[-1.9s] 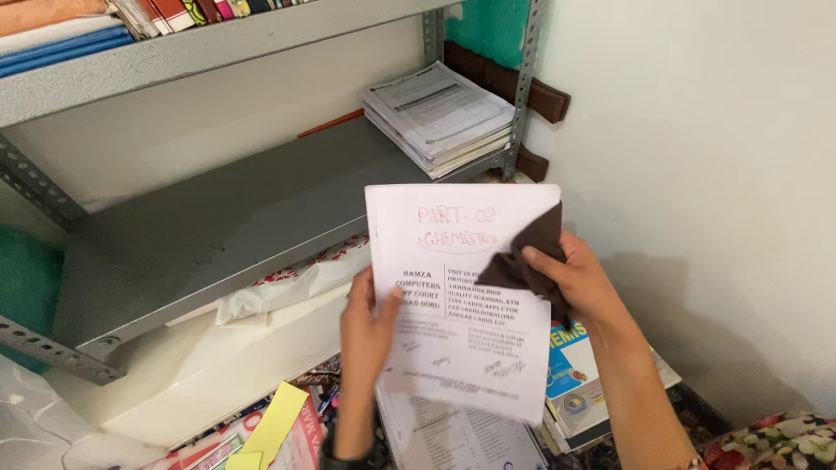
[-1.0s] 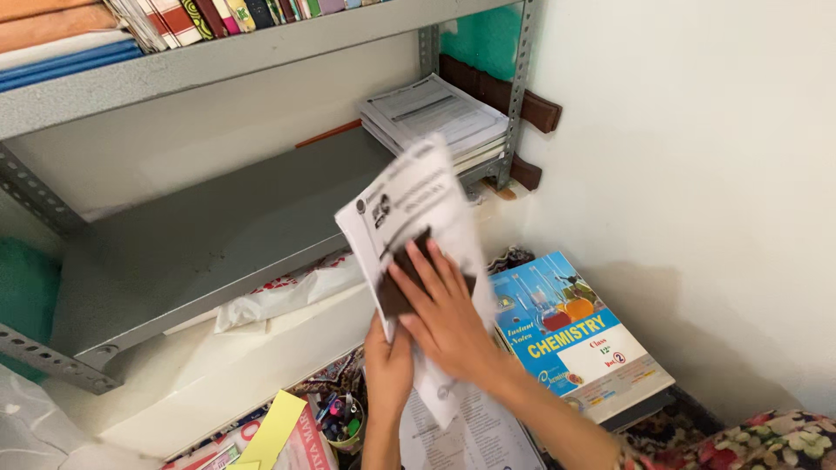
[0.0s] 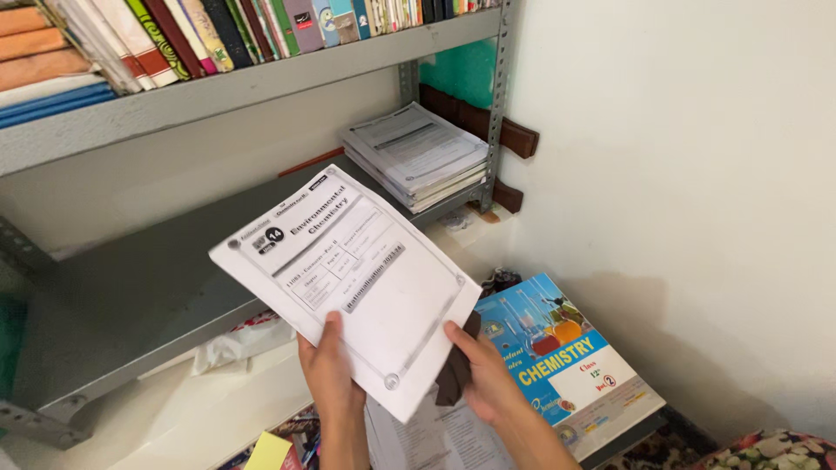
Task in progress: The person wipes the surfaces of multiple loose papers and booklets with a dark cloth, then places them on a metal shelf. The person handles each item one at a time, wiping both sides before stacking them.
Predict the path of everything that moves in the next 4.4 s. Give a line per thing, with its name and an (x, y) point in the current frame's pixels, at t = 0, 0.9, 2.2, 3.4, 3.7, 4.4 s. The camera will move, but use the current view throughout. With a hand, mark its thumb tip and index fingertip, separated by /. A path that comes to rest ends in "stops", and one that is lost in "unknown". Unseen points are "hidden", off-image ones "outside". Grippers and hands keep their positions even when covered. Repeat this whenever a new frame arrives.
dark brown cloth: (457, 362) (472, 187) (456, 410) (402, 397) (377, 303) (489, 306)
white Environmental Chemistry booklet: (350, 285) (410, 133) (411, 143) stops
white booklet with contents page: (438, 436) (438, 436) (427, 451) (425, 426) (439, 408) (384, 348)
left hand: (333, 316)/(318, 295) (403, 179)/(376, 168) (394, 444)/(365, 439) (394, 419)/(390, 390) (403, 392)/(400, 364) (374, 347)/(368, 317)
right hand: (453, 326)/(441, 318) (459, 160)/(458, 175) (454, 407)/(475, 387) (409, 406)/(407, 369) (383, 323)/(380, 282) (494, 279)/(485, 266)

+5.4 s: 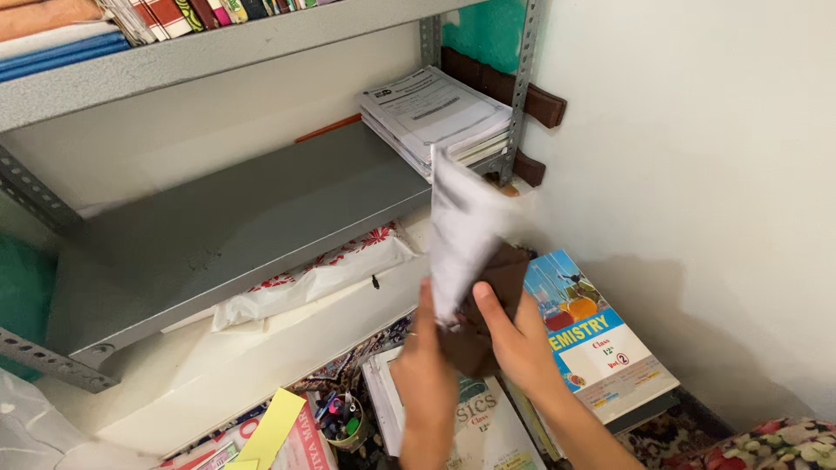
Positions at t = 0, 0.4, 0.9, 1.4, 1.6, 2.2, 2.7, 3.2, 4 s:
dark brown cloth: (486, 307) (406, 301) (359, 292) (486, 250) (531, 251) (499, 284) (378, 309) (488, 265) (451, 195)
white booklet with contents page: (470, 242) (414, 273) (443, 278) (411, 287) (445, 293) (450, 247) (430, 256) (411, 271) (381, 124)
left hand: (435, 345)/(418, 291) (404, 320)/(387, 290) (409, 329)/(400, 296) (399, 326)/(385, 297) (409, 334)/(398, 298) (464, 342)/(433, 289) (405, 326)/(396, 300) (389, 315)/(385, 299) (369, 153)/(346, 140)
right hand: (478, 287)/(468, 270) (419, 320)/(424, 263) (383, 323)/(351, 280) (487, 258)/(496, 222) (510, 228)/(500, 225) (479, 268)/(488, 240) (402, 338)/(388, 282) (494, 251)/(493, 223) (436, 172)/(432, 181)

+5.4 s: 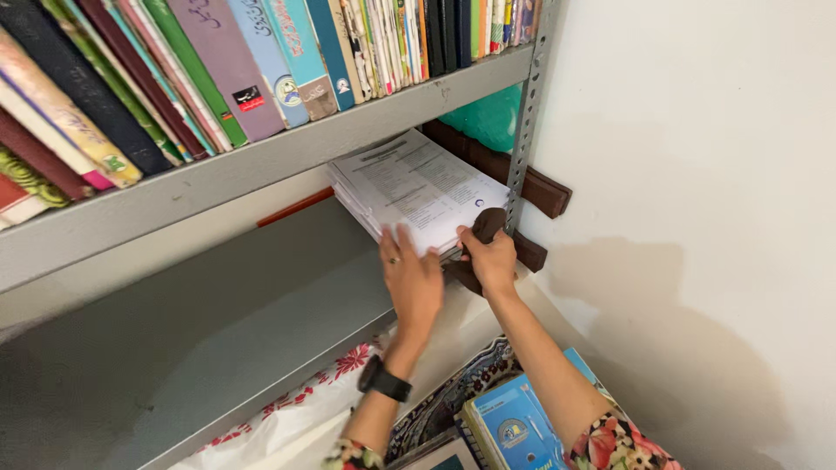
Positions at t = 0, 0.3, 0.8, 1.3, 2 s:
dark brown cloth: (481, 242) (478, 289) (427, 464) outside outside
white booklet with contents page: (415, 185) (433, 203) stops
left hand: (430, 252)/(389, 227) (427, 283)/(406, 250) outside outside outside
right hand: (462, 228)/(467, 234) (475, 264)/(468, 268) outside/(426, 442) outside outside

